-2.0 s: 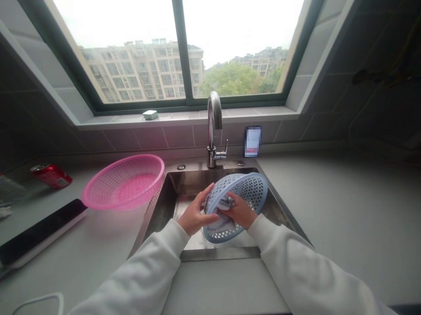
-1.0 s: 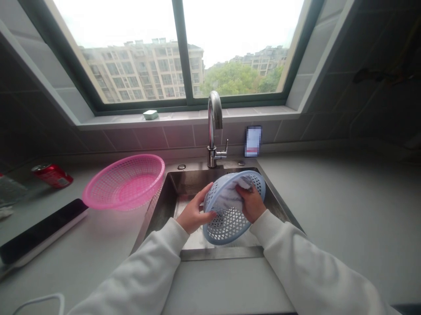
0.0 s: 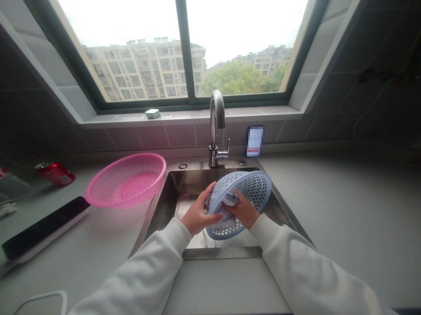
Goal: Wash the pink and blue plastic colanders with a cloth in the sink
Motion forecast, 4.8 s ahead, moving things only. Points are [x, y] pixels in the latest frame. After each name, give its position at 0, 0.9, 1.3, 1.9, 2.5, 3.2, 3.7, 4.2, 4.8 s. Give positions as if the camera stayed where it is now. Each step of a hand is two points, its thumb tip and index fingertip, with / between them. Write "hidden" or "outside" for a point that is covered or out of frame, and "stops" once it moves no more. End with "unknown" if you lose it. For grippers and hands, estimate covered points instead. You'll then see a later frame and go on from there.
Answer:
pale dish cloth: [225, 210] [226, 209] [225, 209] [240, 190] [225, 210] [229, 202] [223, 212] [237, 195] [231, 200]
left hand: [223, 216]/[215, 183] [221, 216]/[217, 184] [223, 218]/[217, 184] [223, 218]/[215, 182] [221, 221]/[217, 185] [222, 220]/[217, 184] [219, 218]/[215, 184] [220, 220]/[216, 183] [222, 225]/[216, 182]
right hand: [222, 197]/[225, 187] [224, 198]/[225, 187] [224, 198]/[225, 187] [236, 184]/[237, 178] [224, 199]/[225, 188] [227, 193]/[228, 184] [222, 200]/[224, 189] [233, 186]/[233, 181] [234, 185]/[235, 179]

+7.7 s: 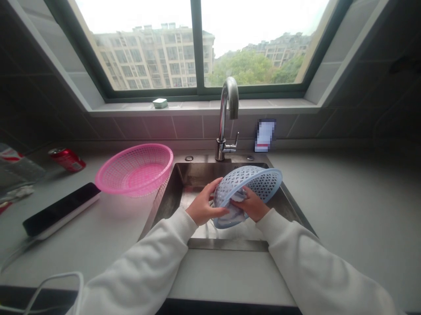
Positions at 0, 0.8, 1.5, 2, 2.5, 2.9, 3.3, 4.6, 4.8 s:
pale dish cloth: [232, 207] [232, 206] [244, 188] [236, 198] [232, 204] [230, 206] [232, 203] [236, 200] [239, 197]
right hand: [232, 193]/[234, 181] [231, 193]/[233, 182] [243, 181]/[243, 174] [233, 192]/[234, 180] [231, 193]/[233, 182] [229, 196]/[231, 184] [231, 194]/[236, 181] [236, 188]/[238, 179] unknown

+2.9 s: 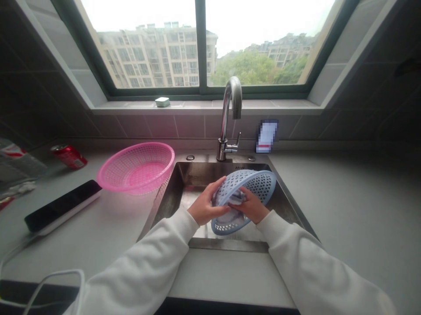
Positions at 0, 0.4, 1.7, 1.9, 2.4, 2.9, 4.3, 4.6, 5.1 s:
blue plastic colander: [242, 199] [244, 198] [243, 191] [245, 193] stops
pale dish cloth: [231, 207] [233, 204] [237, 200] [240, 198] [248, 193] [239, 198] stops
right hand: [230, 196]/[232, 185] [232, 194]/[237, 181] [237, 188]/[239, 179] unknown

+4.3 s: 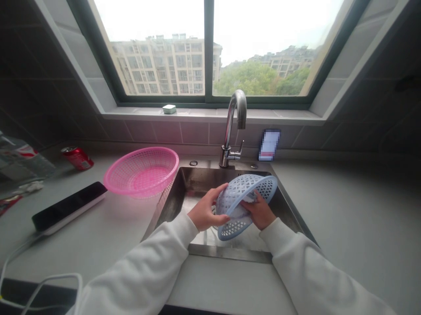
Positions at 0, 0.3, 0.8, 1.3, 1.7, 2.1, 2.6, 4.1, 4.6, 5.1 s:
pale dish cloth: [238, 207] [239, 207] [238, 208] [238, 207] [238, 207] [241, 205] [245, 200] [247, 200] [246, 202] [241, 205]
right hand: [239, 197]/[241, 187] [239, 196]/[241, 187] [237, 198]/[237, 189] [238, 198]/[239, 189] [237, 200]/[237, 188] [239, 196]/[241, 188] [242, 193]/[243, 185] [244, 190]/[245, 183] [244, 190]/[243, 184] [241, 194]/[242, 186]

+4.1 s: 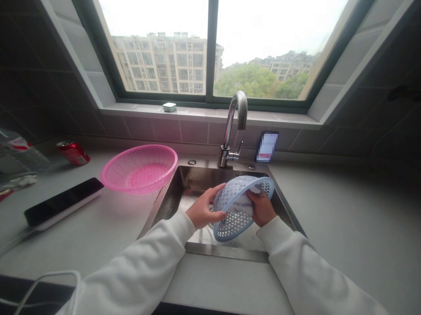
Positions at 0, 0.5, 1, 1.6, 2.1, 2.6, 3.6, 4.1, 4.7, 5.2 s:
pale dish cloth: [244, 200] [243, 202] [238, 205] [237, 207] [238, 207] [235, 207] [243, 202] [238, 203] [239, 205] [244, 199]
right hand: [242, 190]/[243, 184] [242, 190]/[241, 184] [238, 194]/[240, 186] [237, 198]/[239, 189] [238, 194]/[241, 186] [240, 195]/[241, 187] [243, 189]/[242, 183] [239, 192]/[240, 185] [237, 193]/[239, 185] [246, 187]/[245, 182]

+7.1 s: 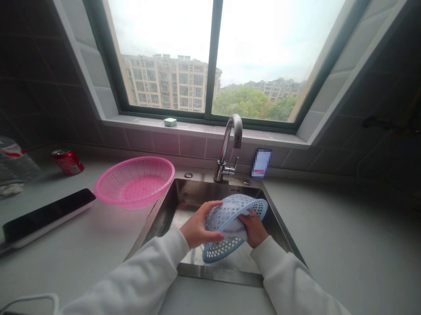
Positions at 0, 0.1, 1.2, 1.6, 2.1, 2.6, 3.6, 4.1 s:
blue plastic colander: [234, 224] [233, 224] [233, 218] [233, 222] [234, 221] [235, 218] stops
pale dish cloth: [235, 226] [237, 223] [236, 224] [237, 223] [238, 221] [232, 226] [231, 223] [241, 218]
left hand: [225, 240]/[222, 205] [225, 240]/[222, 204] [225, 240]/[216, 195] [223, 239]/[222, 201] [222, 237]/[222, 201] [225, 240]/[224, 202] [224, 237]/[215, 193] [223, 236]/[223, 201]

